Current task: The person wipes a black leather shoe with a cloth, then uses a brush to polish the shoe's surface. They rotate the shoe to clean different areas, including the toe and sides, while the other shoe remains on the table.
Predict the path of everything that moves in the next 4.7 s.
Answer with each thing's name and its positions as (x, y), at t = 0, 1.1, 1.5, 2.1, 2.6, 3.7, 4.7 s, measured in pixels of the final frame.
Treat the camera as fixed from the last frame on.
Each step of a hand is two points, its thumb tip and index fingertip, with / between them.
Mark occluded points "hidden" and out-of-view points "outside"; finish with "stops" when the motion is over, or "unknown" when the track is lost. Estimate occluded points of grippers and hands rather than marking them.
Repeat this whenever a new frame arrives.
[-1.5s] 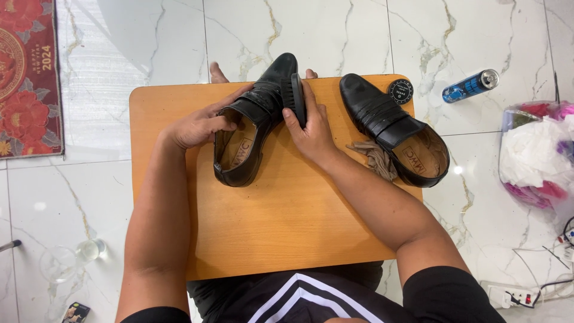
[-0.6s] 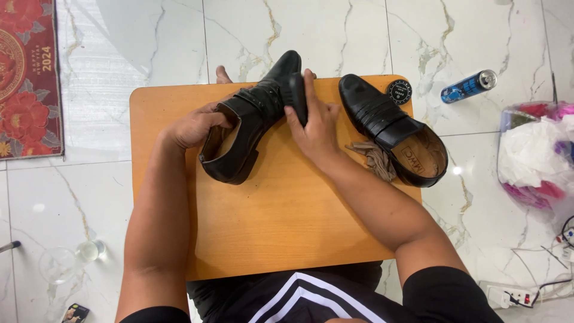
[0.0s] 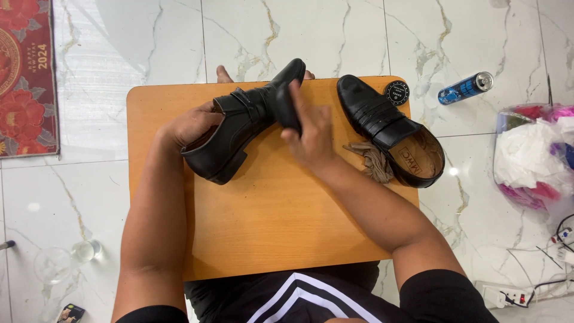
black leather shoe: (244, 117) (238, 117) (236, 116) (235, 118) (237, 119) (250, 84) (213, 75)
black shoe brush: (285, 108) (262, 135) (254, 144) (278, 113) (282, 111) (273, 123) (251, 144)
left hand: (220, 121)/(234, 113) (224, 123)/(243, 115) (222, 120)/(239, 108) (222, 122)/(239, 115) (223, 122)/(240, 116) (219, 101)/(227, 88) (209, 80)/(220, 78)
right hand: (276, 139)/(282, 86) (255, 147)/(262, 109) (247, 156)/(253, 113) (265, 129)/(280, 89) (269, 125)/(281, 88) (265, 139)/(274, 96) (253, 161)/(247, 130)

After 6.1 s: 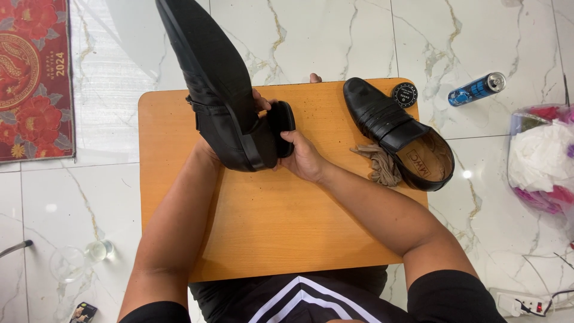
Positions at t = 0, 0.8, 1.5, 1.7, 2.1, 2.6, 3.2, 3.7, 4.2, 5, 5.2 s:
black leather shoe: (222, 94) (225, 92) (260, 109) (267, 116) stops
black shoe brush: (282, 127) (286, 126) (300, 105) (295, 111) (293, 114) (287, 119) (291, 114) (291, 115) (274, 135) (293, 111) (293, 111)
left hand: (243, 117)/(260, 91) (255, 122)/(271, 105) (242, 124)/(242, 84) (260, 122)/(262, 89) (259, 126)/(259, 90) (253, 125)/(255, 85) (250, 127)/(253, 86) (252, 127)/(254, 87) (259, 129)/(254, 89) (254, 128)/(254, 91) (251, 129)/(253, 91)
right hand: (283, 128)/(271, 140) (293, 136)/(282, 130) (297, 117)/(306, 84) (291, 124)/(300, 88) (288, 128)/(295, 92) (281, 130)/(288, 94) (286, 126)/(290, 90) (282, 130)/(289, 93) (270, 144)/(274, 108) (286, 120)/(296, 86) (286, 121)/(295, 85)

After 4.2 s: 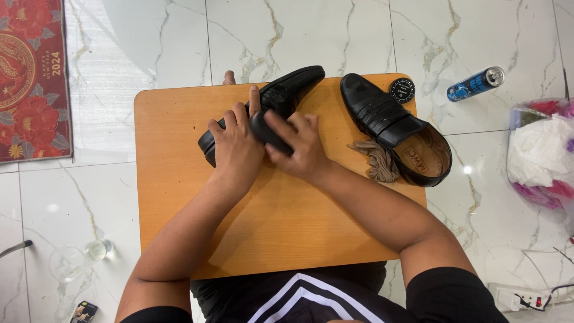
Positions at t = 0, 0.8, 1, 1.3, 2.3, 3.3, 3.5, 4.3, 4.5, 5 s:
black shoe brush: (271, 133) (291, 109) (290, 108) (273, 128) (285, 113) (271, 132) (272, 132) (280, 117) (291, 108) (279, 125)
left hand: (256, 126)/(250, 85) (251, 125)/(251, 88) (248, 127)/(250, 88) (250, 126)/(251, 88) (248, 129)/(252, 88) (259, 134)/(251, 89) (258, 131)/(251, 89) (254, 130)/(251, 88) (247, 129)/(252, 86) (243, 128)/(250, 85)
right hand: (267, 142)/(271, 106) (283, 118)/(293, 83) (283, 119)/(292, 82) (268, 140)/(270, 104) (275, 130)/(277, 96) (267, 146)/(265, 112) (265, 148)/(264, 113) (274, 132)/(278, 98) (283, 119)/(291, 84) (273, 136)/(278, 99)

